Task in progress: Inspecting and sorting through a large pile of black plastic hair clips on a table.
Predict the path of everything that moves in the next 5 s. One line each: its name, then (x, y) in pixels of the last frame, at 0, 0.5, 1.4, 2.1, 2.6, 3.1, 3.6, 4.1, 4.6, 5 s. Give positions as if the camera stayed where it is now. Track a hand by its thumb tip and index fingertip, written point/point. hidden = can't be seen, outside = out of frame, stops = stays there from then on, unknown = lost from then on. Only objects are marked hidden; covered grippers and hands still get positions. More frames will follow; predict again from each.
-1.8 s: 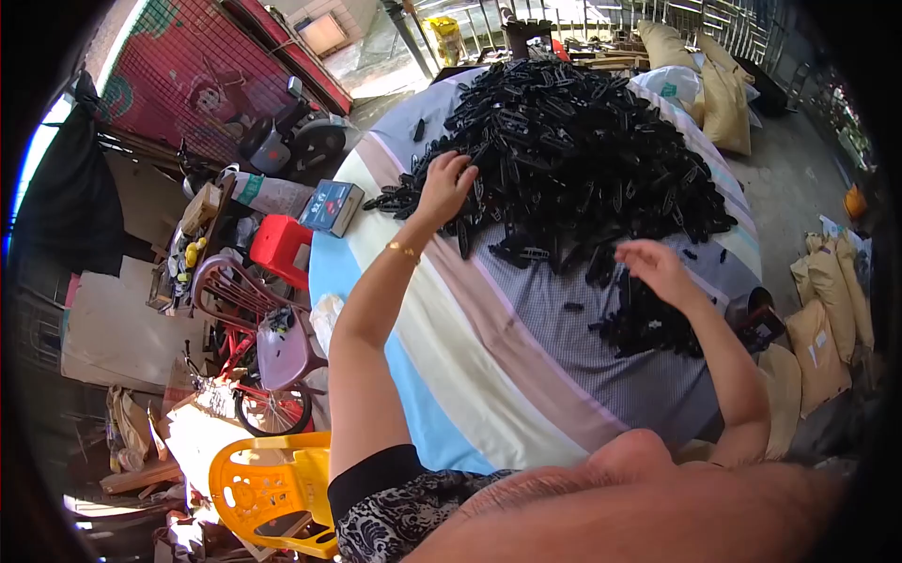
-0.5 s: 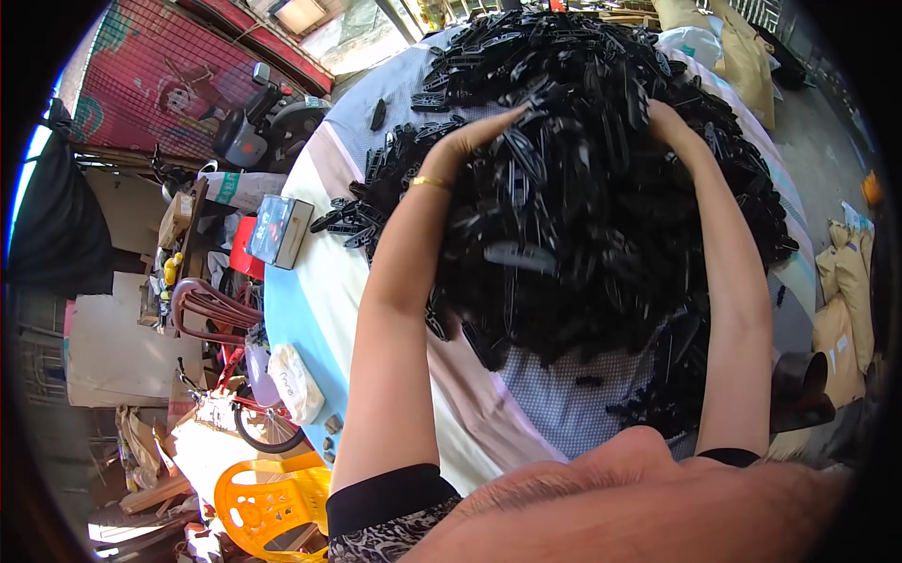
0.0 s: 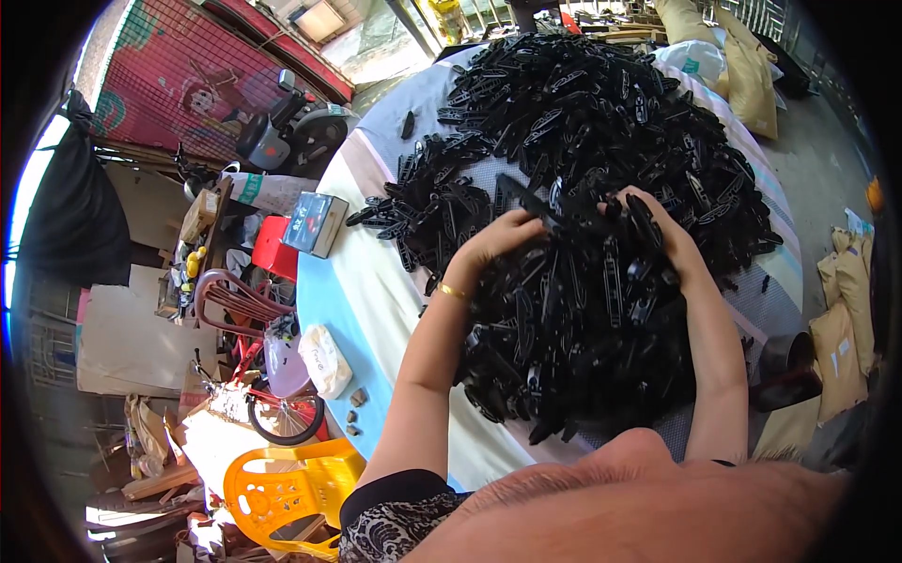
pile of black plastic clips: (578, 310) (572, 327) (572, 328) (597, 395) (587, 428) (564, 459) stops
left hand: (545, 225)/(549, 220) (491, 213)/(493, 190) (478, 210)/(485, 197) (526, 279)/(522, 244) (609, 501)/(633, 491) (609, 506)/(619, 503) (588, 503)/(605, 500) (594, 518)/(610, 498) stops
right hand: (607, 215)/(600, 211) (678, 183)/(675, 165) (659, 209)/(662, 209) (716, 283)/(713, 269) (709, 320)/(705, 300) (690, 336)/(703, 312) (717, 373)/(718, 358) (692, 449)/(704, 442) (606, 518)/(614, 520) (608, 529)/(611, 533)

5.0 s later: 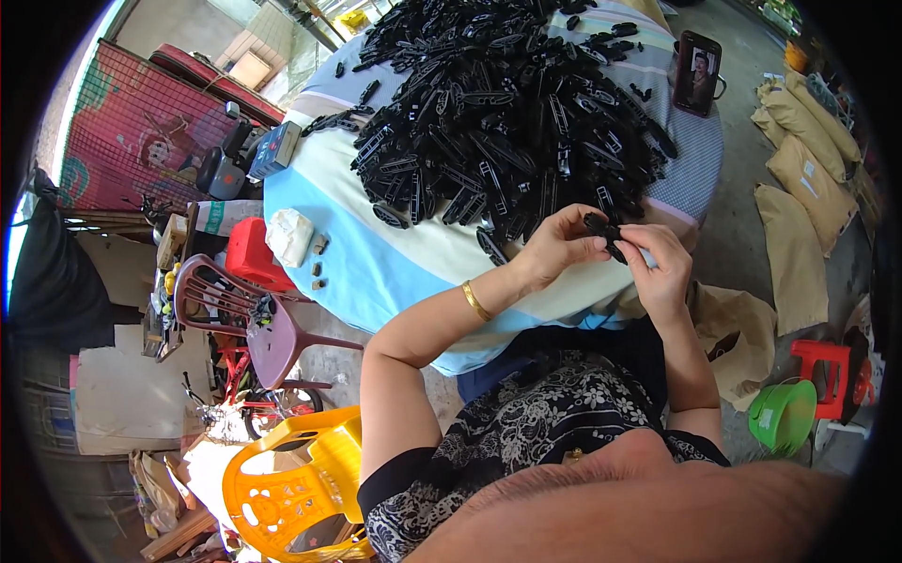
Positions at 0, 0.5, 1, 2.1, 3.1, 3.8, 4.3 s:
black plastic hair clip: (606, 235) (597, 249) (591, 280) hidden hidden hidden hidden
black plastic hair clip: hidden hidden hidden (593, 216) (583, 239) (610, 301) hidden
left hand: (599, 244)/(604, 220) (587, 231)/(604, 223) (600, 267)/(606, 273) (581, 238)/(581, 216) (595, 256)/(595, 227) (588, 256)/(575, 220) (586, 238)/(585, 213)
right hand: (625, 241)/(628, 233) (632, 252)/(632, 242) (621, 281)/(615, 273) (658, 170)/(662, 160) (614, 255)/(606, 245) (620, 308)/(624, 286) (658, 156)/(659, 148)

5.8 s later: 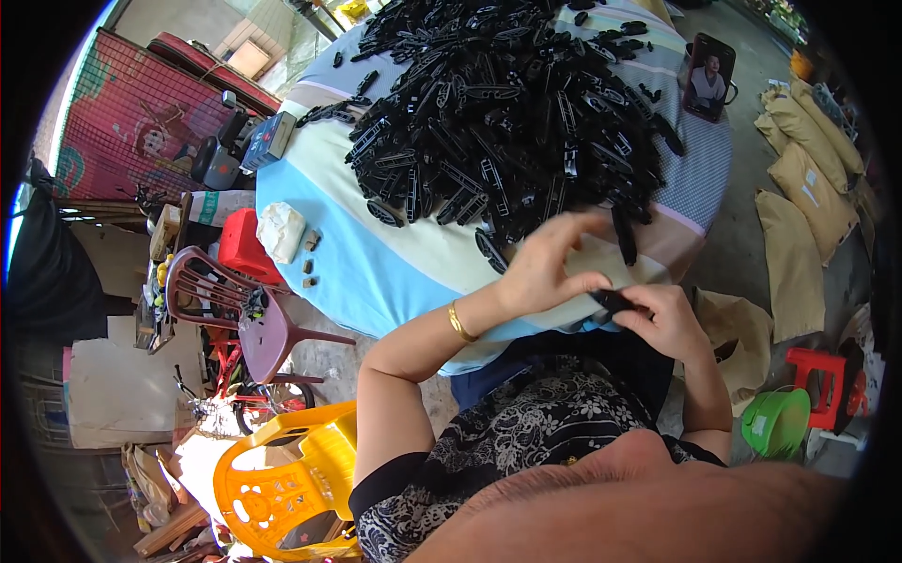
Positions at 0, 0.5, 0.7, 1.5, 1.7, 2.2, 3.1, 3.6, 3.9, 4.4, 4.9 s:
black plastic hair clip: hidden (581, 208) (586, 232) (592, 239) (591, 251) (596, 269) hidden hidden hidden hidden hidden
black plastic hair clip: hidden hidden hidden hidden hidden hidden (577, 229) (598, 249) (587, 246) (589, 245) (596, 247)
left hand: (602, 282)/(595, 223) (565, 232)/(569, 183) (587, 245)/(590, 224) (588, 245)/(597, 225) (583, 235)/(605, 239) (595, 286)/(605, 268) (561, 250)/(566, 236) (579, 266)/(593, 242) (584, 258)/(586, 238) (592, 256)/(587, 234) (592, 256)/(592, 236)
right hand: (616, 319)/(620, 300) (667, 191)/(667, 175) (666, 175)/(665, 164) (615, 249)/(616, 237) (617, 263)/(611, 251) (614, 280)/(612, 264) (665, 163)/(668, 159) (658, 154)/(663, 152) (653, 146)/(658, 147) (663, 167)/(668, 161) (619, 239)/(621, 229)

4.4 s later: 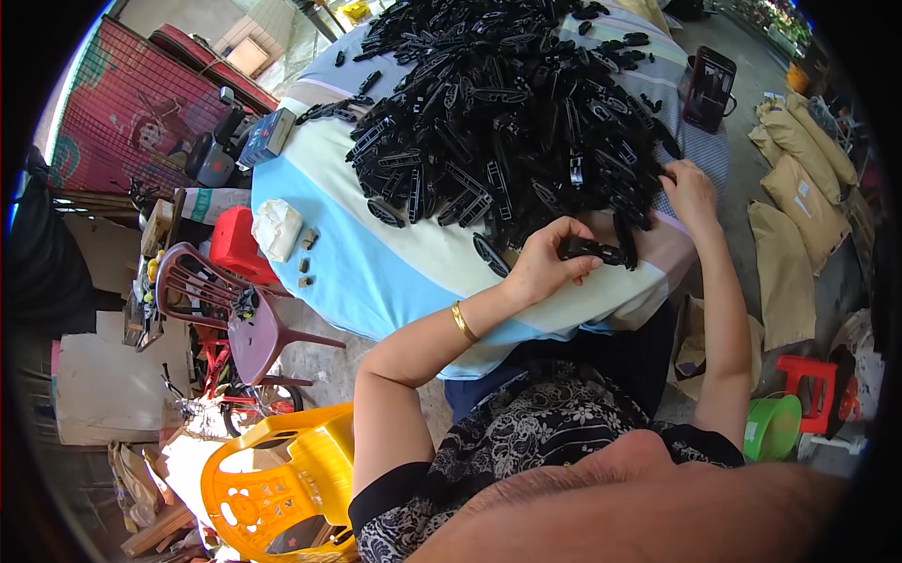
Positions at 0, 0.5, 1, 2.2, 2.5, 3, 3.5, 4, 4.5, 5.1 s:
black plastic hair clip: (592, 251) (599, 253) (592, 250) (612, 294) (615, 317) hidden hidden hidden hidden hidden
black plastic hair clip: hidden hidden hidden hidden hidden (590, 215) (593, 240) (596, 243) (589, 279) (608, 297)
left hand: (594, 261)/(590, 239) (594, 261)/(595, 242) (597, 266)/(597, 238) (597, 313)/(613, 283) (597, 336)/(619, 302) (576, 228)/(584, 206) (580, 231)/(594, 213) (584, 232)/(601, 216) (597, 260)/(603, 277) (601, 315)/(611, 283)
right hand: (662, 176)/(667, 170) (622, 245)/(625, 235) (624, 270)/(618, 257) (618, 306)/(625, 282) (625, 329)/(631, 303) (677, 168)/(676, 158) (617, 240)/(622, 232) (624, 254)/(624, 244) (623, 286)/(615, 275) (615, 316)/(622, 292)

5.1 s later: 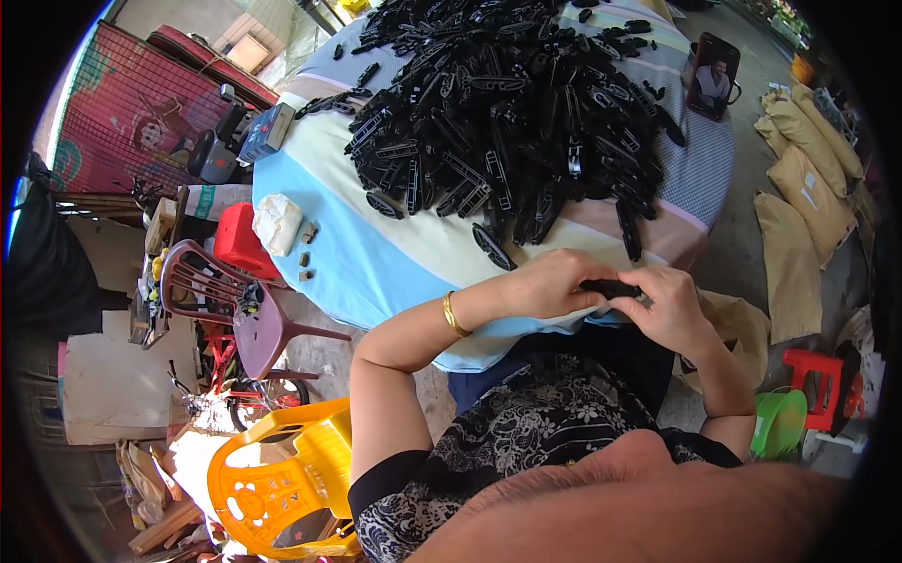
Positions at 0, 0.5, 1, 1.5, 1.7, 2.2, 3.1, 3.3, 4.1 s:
black plastic hair clip: hidden hidden hidden hidden (561, 213) (561, 213) (557, 212) (592, 211) (590, 230)
left hand: (603, 307)/(614, 274) (550, 213)/(541, 197) (593, 247)/(589, 225) (597, 259)/(597, 238) (599, 263)/(600, 241) (599, 260)/(600, 236) (596, 249)/(599, 218) (583, 240)/(585, 197) (592, 252)/(596, 220)
right hand: (617, 308)/(625, 283) (665, 143)/(652, 121) (669, 169)/(670, 156) (653, 202)/(653, 188) (616, 247)/(613, 239) (619, 270)/(612, 257) (657, 241)/(661, 230) (669, 191)/(672, 183) (612, 243)/(615, 237)

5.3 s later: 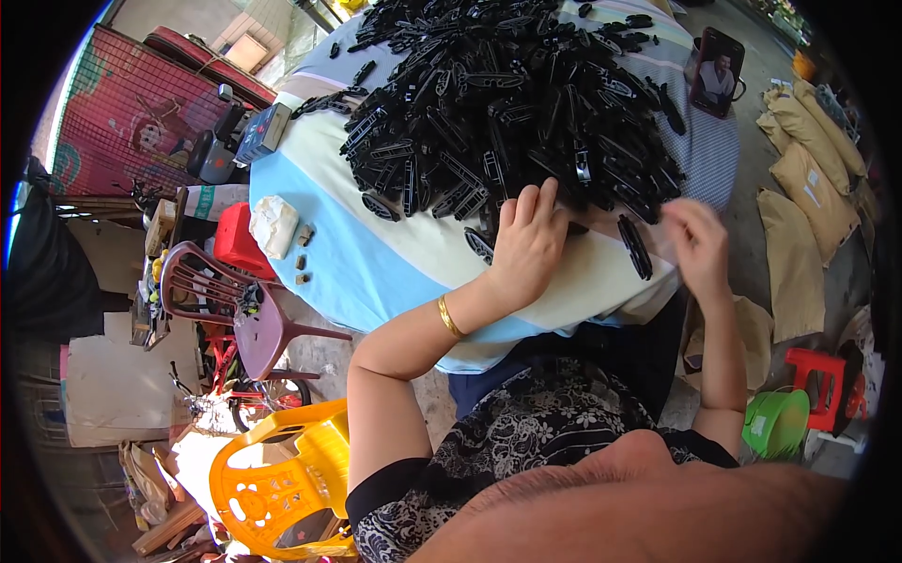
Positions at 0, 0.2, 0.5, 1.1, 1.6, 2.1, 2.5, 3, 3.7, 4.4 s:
black plastic hair clip: (572, 227) (592, 231) (585, 228) (588, 231) (605, 265) (579, 308) hidden hidden hidden hidden
black plastic hair clip: hidden hidden hidden hidden hidden hidden (558, 214) (589, 225) (585, 231) (588, 284)
small black plastic piece: hidden hidden hidden hidden hidden hidden (680, 154) (606, 231) hidden hidden
left hand: (552, 241)/(558, 213) (583, 238)/(589, 215) (587, 236)/(597, 212) (591, 241)/(593, 214) (597, 283)/(613, 249) (585, 269)/(569, 245) (543, 235)/(544, 219) (583, 231)/(588, 205) (589, 241)/(588, 209) (598, 293)/(605, 248)
right hand: (668, 228)/(670, 210) (685, 178)/(685, 167) (687, 194)/(689, 186) (612, 256)/(611, 243) (611, 274)/(617, 247) (676, 161)/(676, 155) (683, 171)/(686, 161) (609, 239)/(615, 228) (604, 254)/(612, 239) (666, 218)/(667, 203)

